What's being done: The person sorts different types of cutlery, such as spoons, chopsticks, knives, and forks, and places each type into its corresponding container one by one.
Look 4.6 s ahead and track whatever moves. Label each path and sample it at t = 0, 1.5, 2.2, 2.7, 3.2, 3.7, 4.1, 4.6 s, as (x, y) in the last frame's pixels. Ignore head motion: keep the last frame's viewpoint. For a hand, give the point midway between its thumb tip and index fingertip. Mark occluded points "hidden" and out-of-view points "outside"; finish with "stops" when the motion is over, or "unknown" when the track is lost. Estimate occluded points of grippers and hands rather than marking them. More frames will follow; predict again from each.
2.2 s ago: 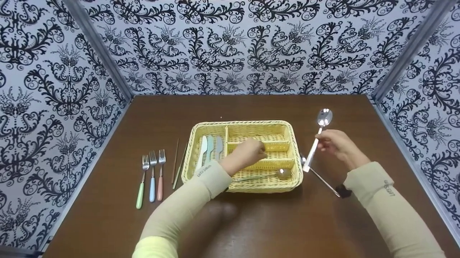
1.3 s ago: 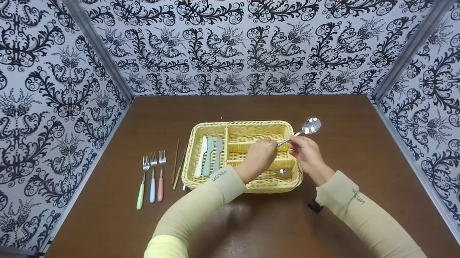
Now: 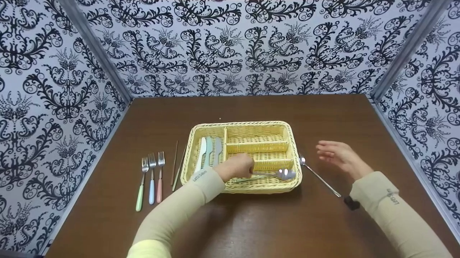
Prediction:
long metal spoon: (266, 175) (261, 180) stops
long metal spoon: (319, 177) (318, 174) (318, 175) (318, 160) (301, 146) (292, 144) (287, 144) (282, 145)
left hand: (248, 173) (253, 177) (250, 173) (253, 171) (277, 164) (279, 156) (274, 155) (272, 155)
right hand: (322, 147) (319, 175) (319, 175) (318, 163) (305, 144) (292, 146) (287, 147) (286, 148)

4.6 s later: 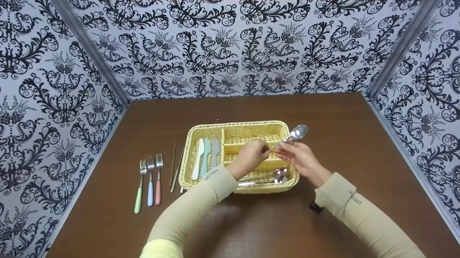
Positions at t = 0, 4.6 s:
long metal spoon: (279, 144) (260, 180)
right hand: (283, 147) (310, 142)

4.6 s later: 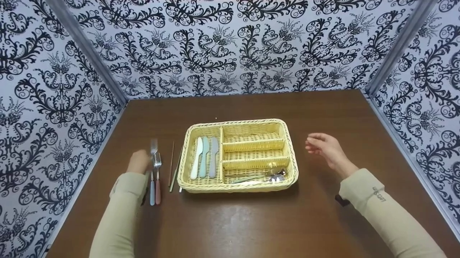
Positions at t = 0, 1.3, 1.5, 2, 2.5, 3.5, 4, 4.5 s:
green-handled fork: hidden (249, 149) (249, 151) (253, 147) (255, 152) (253, 156) stops
right hand: (308, 140) (258, 147) (258, 150) (259, 150) (265, 155) (265, 157) (267, 155) (296, 137)

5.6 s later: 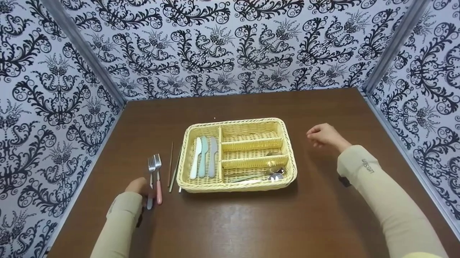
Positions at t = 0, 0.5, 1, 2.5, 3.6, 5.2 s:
blue-handled fork: (151, 183) (145, 169) (199, 131) (252, 153) stops
left hand: (152, 201) (145, 183) (189, 147) (190, 151) unknown
right hand: (309, 139) (305, 139) (265, 139) (260, 154) (271, 146) (306, 141)

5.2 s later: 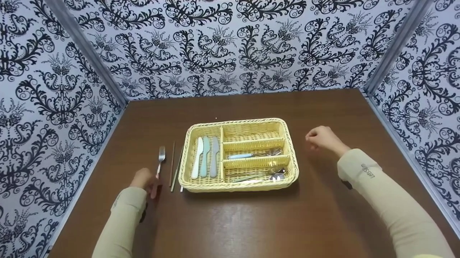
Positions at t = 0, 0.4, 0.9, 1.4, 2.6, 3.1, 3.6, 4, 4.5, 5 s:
pink-handled fork: hidden (179, 141) (236, 132) (246, 136) hidden (252, 152) stops
right hand: (308, 142) (282, 142) (249, 136) (251, 136) unknown

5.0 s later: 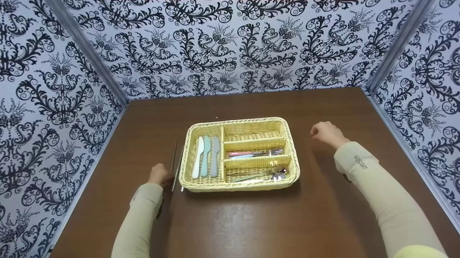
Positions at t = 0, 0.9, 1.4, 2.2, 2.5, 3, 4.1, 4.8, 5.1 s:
metal chopstick: (173, 163) (222, 122) (245, 134) (255, 134) (253, 136) hidden hidden hidden hidden
metal chopstick: (178, 171) (178, 171) (178, 171) (178, 171) (178, 171) (178, 171) (178, 171) (179, 170) (171, 159)
left hand: (171, 178) (203, 140) (227, 139) (187, 138) (178, 143) (175, 151) (177, 185) (177, 186) (169, 182)
right hand: (314, 138) (269, 131) (260, 132) (264, 133) (265, 134) (265, 135) (300, 144) stops

